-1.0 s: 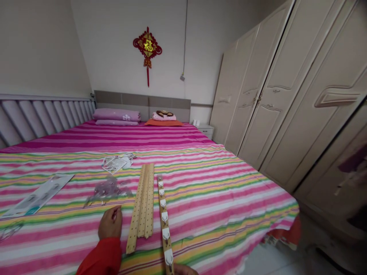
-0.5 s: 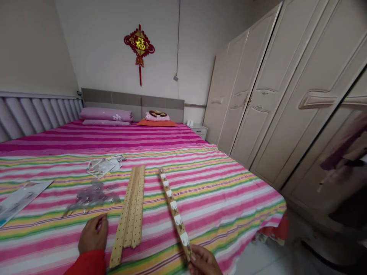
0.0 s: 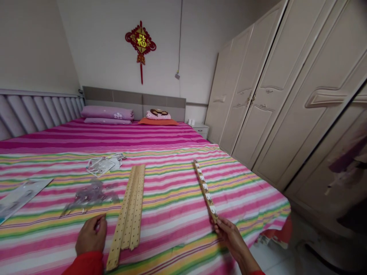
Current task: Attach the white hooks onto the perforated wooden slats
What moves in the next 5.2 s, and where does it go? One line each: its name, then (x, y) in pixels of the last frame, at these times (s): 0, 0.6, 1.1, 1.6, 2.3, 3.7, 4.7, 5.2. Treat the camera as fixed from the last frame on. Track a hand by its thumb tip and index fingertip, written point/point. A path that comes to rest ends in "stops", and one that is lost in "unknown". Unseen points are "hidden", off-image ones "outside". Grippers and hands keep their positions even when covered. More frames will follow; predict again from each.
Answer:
perforated wooden slat: (138, 205) (138, 205) (138, 205) (144, 207) (150, 210) stops
small translucent adhesive hook: hidden hidden hidden hidden hidden (151, 234) (153, 245) (154, 247)
left hand: (103, 218)/(104, 215) (103, 219)/(104, 216) (103, 220)/(106, 217) (103, 221)/(106, 219) (109, 205)/(114, 200) (151, 231)/(147, 229) (151, 236)/(149, 235) (151, 233)/(149, 238)
right hand: (215, 219)/(214, 217) (215, 224)/(216, 228) (137, 241)/(136, 252) (143, 244)/(144, 254) (167, 238)/(164, 249) (156, 232)/(157, 232) (156, 237)/(158, 241) (160, 235)/(159, 245)

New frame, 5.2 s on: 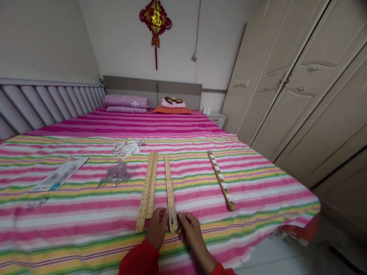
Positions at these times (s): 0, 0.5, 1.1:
left hand: (170, 209)/(169, 213) (172, 203)/(170, 216) (163, 213)/(168, 229)
right hand: (179, 212)/(177, 219) (173, 217)/(173, 225) (172, 219)/(170, 227)

